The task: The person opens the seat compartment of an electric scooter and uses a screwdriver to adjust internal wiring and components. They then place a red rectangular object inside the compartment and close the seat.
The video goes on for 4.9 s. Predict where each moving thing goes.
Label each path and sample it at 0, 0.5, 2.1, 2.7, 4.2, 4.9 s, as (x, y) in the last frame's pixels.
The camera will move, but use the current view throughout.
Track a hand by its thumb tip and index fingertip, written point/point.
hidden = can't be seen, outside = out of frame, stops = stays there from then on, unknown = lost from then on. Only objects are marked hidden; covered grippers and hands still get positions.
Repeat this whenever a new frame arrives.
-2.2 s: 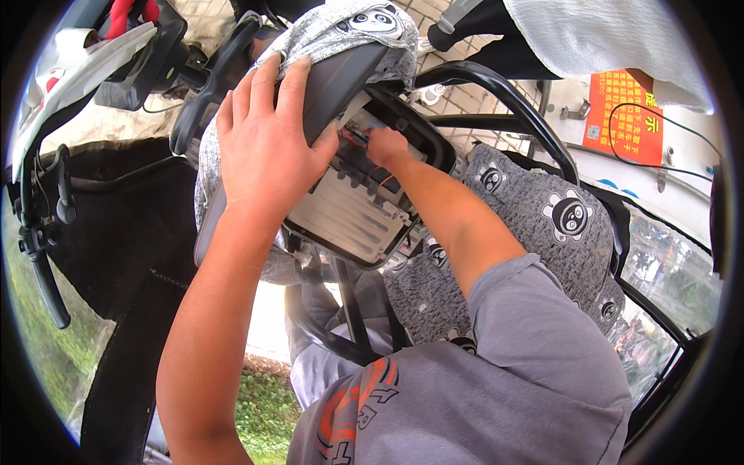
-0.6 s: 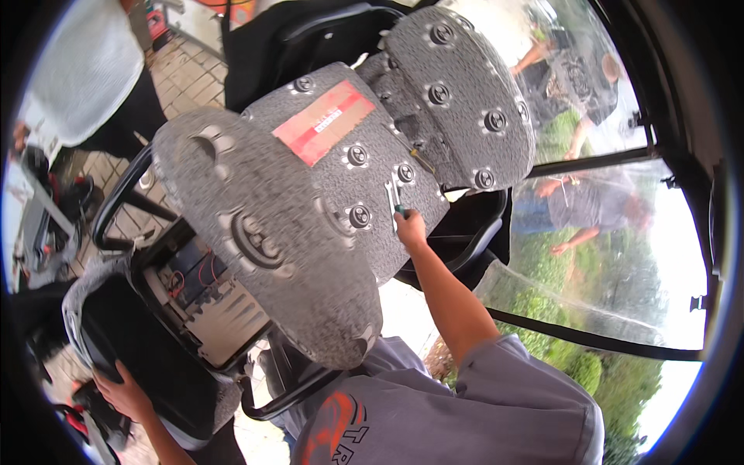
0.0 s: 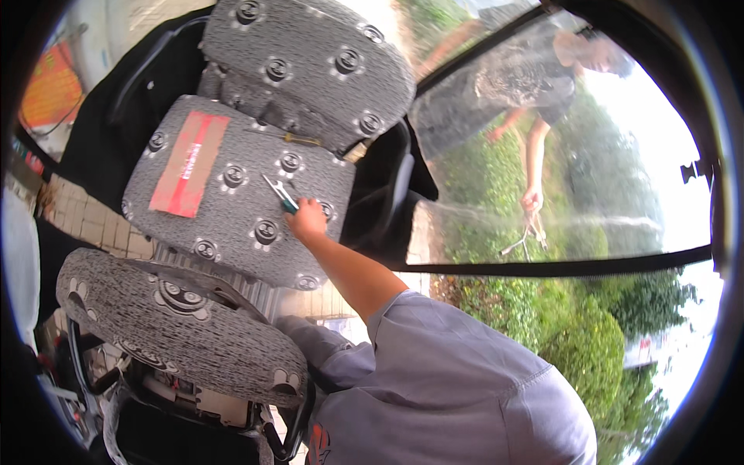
green-handled screwdriver: (285, 201) (297, 215) (297, 215) hidden hidden hidden
cardboard piece with red tape: (189, 164) (189, 164) (189, 164) (205, 164) (153, 389) (169, 363)
Y-shaped socket wrench and pliers: (529, 236) (529, 236) (282, 169) hidden hidden hidden
left hand: outside (155, 457)/outside outside outside (219, 384)/(216, 383) (197, 378)/(198, 382)
right hand: (289, 219)/(301, 208) (468, 326)/(470, 330) (274, 178)/(288, 174) (223, 154)/(235, 152) (154, 365)/(149, 361) (171, 337)/(169, 332)

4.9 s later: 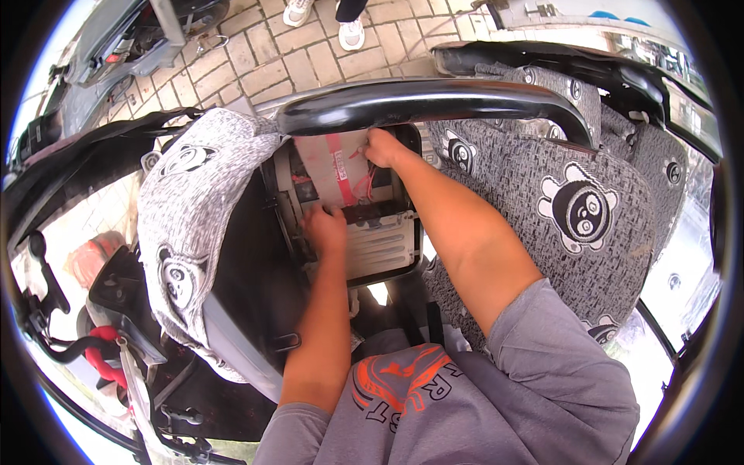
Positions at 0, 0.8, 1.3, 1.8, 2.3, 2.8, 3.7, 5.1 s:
cardboard piece with red tape: (335, 169) (345, 182) (353, 180) (345, 185) (348, 190) (347, 168) (332, 170) (332, 170)
long metal bracket: outside outside outside outside outside outside (374, 162) (345, 168)
left hand: (335, 208)/(325, 208) (338, 197)/(317, 178) (341, 182)/(328, 165) (319, 183)/(318, 177) (334, 195)/(326, 188) (356, 211)/(339, 198) (348, 269)/(334, 245) (354, 190)/(344, 186)
right hand: (361, 150)/(360, 142) (359, 152)/(363, 144) (372, 142)/(375, 129) (365, 147)/(365, 139) (361, 143)/(358, 129) (344, 173)/(349, 157) (365, 223)/(355, 211) (339, 179)/(344, 175)

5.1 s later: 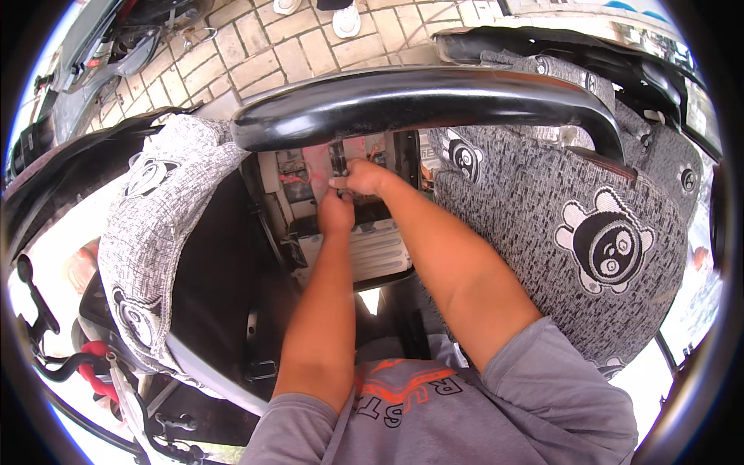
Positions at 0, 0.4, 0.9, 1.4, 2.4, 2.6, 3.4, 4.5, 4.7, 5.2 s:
long metal bracket: (338, 165) (346, 176) (367, 170) (342, 180) (345, 179) (344, 179) (342, 177) (341, 181) (338, 186) (339, 189)
left hand: (347, 189)/(337, 185) (348, 194)/(339, 192) (353, 196)/(342, 193) (334, 209)/(327, 209) (329, 215)/(321, 213) (336, 210)/(328, 209) (358, 204)/(339, 194) stops
right hand: (329, 179)/(336, 173) (328, 142)/(343, 135) (357, 152)/(374, 146) (330, 149)/(344, 140) (331, 152)/(343, 146) (325, 148)/(338, 148) (332, 147)/(338, 149) (334, 163)/(338, 159) (331, 162)/(337, 158) (329, 155)/(332, 148)

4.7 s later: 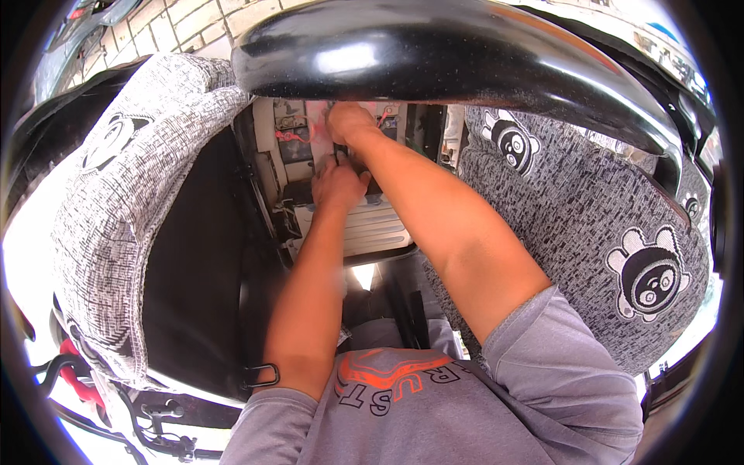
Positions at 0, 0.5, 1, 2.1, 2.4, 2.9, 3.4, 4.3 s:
left hand: (367, 173)/(341, 156) (369, 172)/(344, 155) (371, 171)/(340, 154) (385, 216)/(377, 195) (343, 238)/(331, 215) (340, 294)/(326, 271) outside/(217, 445) unknown
right hand: (337, 119)/(342, 116) (334, 112)/(337, 104) (335, 105)/(341, 99) (348, 261)/(384, 240) (633, 372)/(623, 363) (560, 216)/(564, 214) (629, 285)/(630, 271) (344, 85)/(350, 77)

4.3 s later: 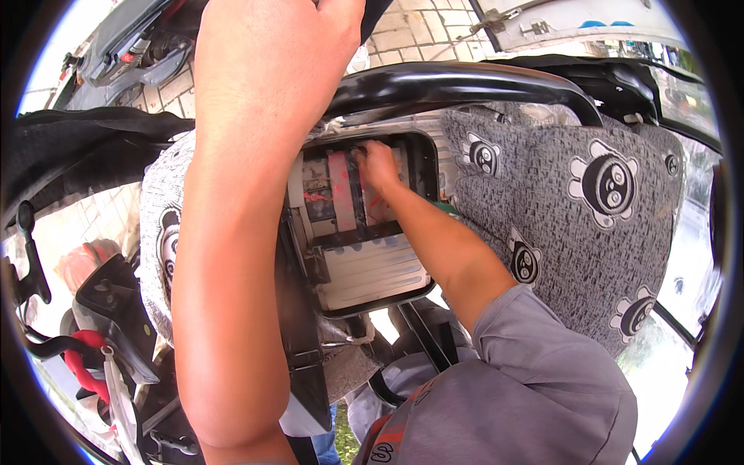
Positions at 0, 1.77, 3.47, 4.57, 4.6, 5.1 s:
left hand: outside outside (317, 31)/(301, 20) (355, 33)/(336, 20) (350, 29)/(331, 16) (262, 22)/(249, 14)
right hand: (357, 152)/(360, 146) (351, 154)/(360, 156) (338, 155)/(343, 154) (497, 283)/(482, 273) (589, 297)/(566, 290) (551, 248)/(549, 248)

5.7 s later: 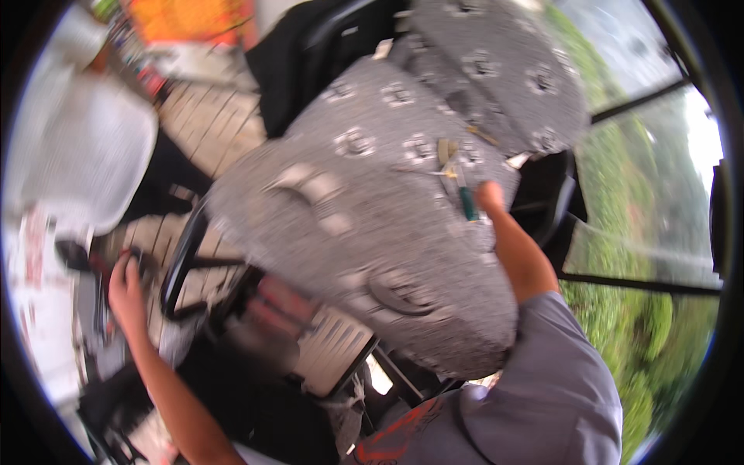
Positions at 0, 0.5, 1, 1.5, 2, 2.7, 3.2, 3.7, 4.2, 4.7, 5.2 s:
silver ratchet wrench: (405, 254) (317, 356) (287, 260) (283, 256) (296, 312) (281, 257) (267, 281) (268, 288) (259, 285) (255, 312) (263, 280)
left hand: (129, 268)/(126, 263) (131, 266)/(126, 262) (124, 270)/(127, 276) (121, 283)/(123, 287) (123, 280)/(130, 285) (125, 281)/(127, 286) (124, 283)/(129, 289) (127, 280)/(131, 286) (132, 281)/(134, 287) (132, 286)/(136, 294) (132, 288)/(135, 295)
right hand: (475, 187)/(477, 188) (327, 363)/(332, 358) (259, 285)/(260, 276) (257, 287)/(259, 281) (256, 292)/(256, 292) (256, 287)/(257, 276) (263, 292)/(267, 286) (261, 290)/(266, 288) (253, 286)/(253, 274) (254, 292)/(249, 299) (254, 286)/(256, 274)

